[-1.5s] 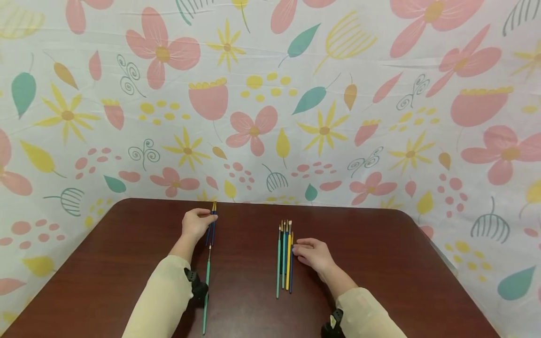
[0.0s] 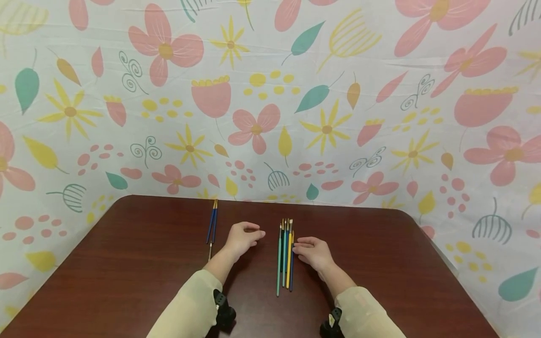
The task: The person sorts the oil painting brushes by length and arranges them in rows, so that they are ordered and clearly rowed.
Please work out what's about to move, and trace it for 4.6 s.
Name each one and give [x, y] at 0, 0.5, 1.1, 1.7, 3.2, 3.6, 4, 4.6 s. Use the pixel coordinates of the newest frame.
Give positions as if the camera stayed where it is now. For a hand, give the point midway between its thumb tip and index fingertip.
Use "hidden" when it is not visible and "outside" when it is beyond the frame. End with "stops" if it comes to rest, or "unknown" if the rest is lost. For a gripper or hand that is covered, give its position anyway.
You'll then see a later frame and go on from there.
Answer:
long green paintbrush: [279, 261] [279, 261] [279, 261] [279, 263] [269, 260] [262, 262] [251, 262] [231, 265]
left hand: [270, 229] [281, 229] [284, 230] [292, 235] [278, 227] [269, 225] [257, 223] [238, 226]

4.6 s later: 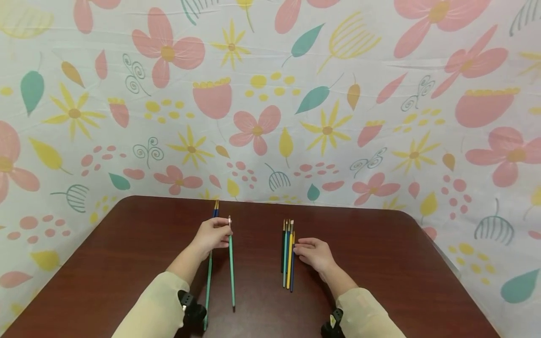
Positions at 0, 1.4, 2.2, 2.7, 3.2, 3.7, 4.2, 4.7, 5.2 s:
long green paintbrush: [232, 264] [201, 281] [205, 283] [205, 275] stops
left hand: [239, 226] [217, 246] [217, 245] [225, 237] [249, 235] [273, 237] [288, 230] [288, 229] [293, 233]

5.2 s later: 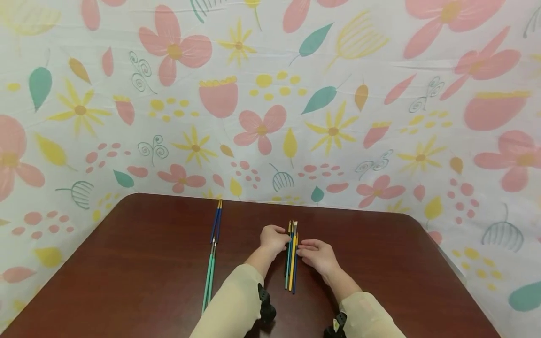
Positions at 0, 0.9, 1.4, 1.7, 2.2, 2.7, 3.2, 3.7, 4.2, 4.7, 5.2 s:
short black paintbrush: [287, 250] [286, 249] [279, 247] [273, 244] [259, 237] [238, 230] [216, 226] [211, 221] stops
left hand: [297, 235] [296, 236] [289, 233] [282, 229] [269, 221] [249, 215] [229, 209] [220, 211] stops

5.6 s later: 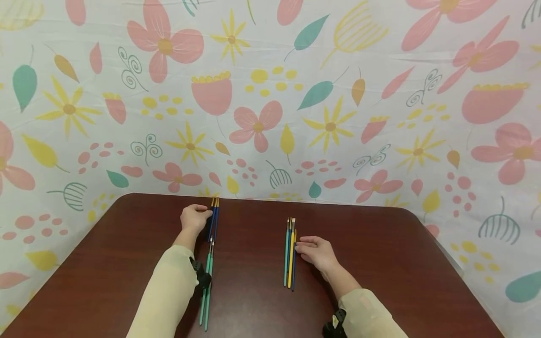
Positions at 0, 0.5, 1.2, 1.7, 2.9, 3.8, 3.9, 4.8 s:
long green paintbrush: [287, 253] [287, 253] [287, 253] [287, 253] [287, 254] [286, 257] [285, 257] [269, 257]
left hand: [218, 210] [229, 211] [266, 220] [286, 222] [295, 227] [297, 229] [294, 229] [275, 222]

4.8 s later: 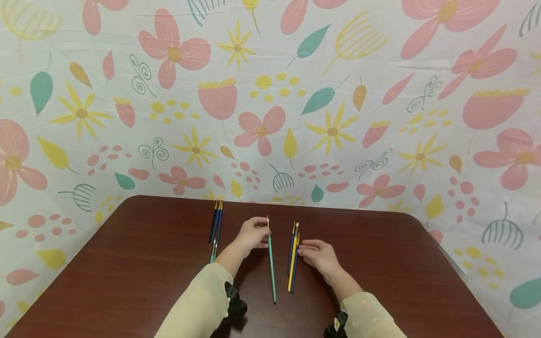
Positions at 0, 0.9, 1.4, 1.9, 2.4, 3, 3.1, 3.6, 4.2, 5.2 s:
long green paintbrush: [271, 259] [237, 259] [219, 262] [204, 267] [203, 272] [204, 279] [204, 280] [203, 283] [205, 282] [210, 271]
left hand: [277, 225] [242, 219] [225, 220] [218, 230] [218, 239] [218, 244] [219, 246] [219, 247] [219, 242] [239, 231]

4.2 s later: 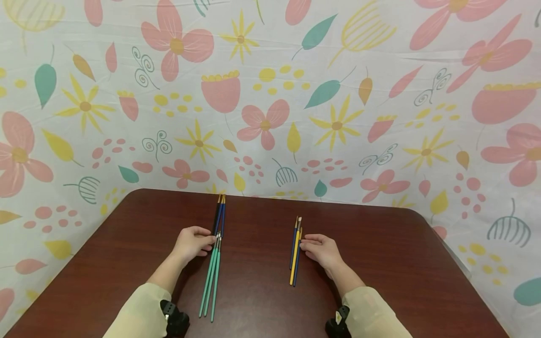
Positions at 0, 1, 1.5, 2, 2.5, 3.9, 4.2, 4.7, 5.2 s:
long green paintbrush: [207, 276] [211, 265] stops
left hand: [222, 236] [242, 225] [262, 224] [282, 226] [294, 221] [308, 226] [308, 227] [306, 226] [294, 220]

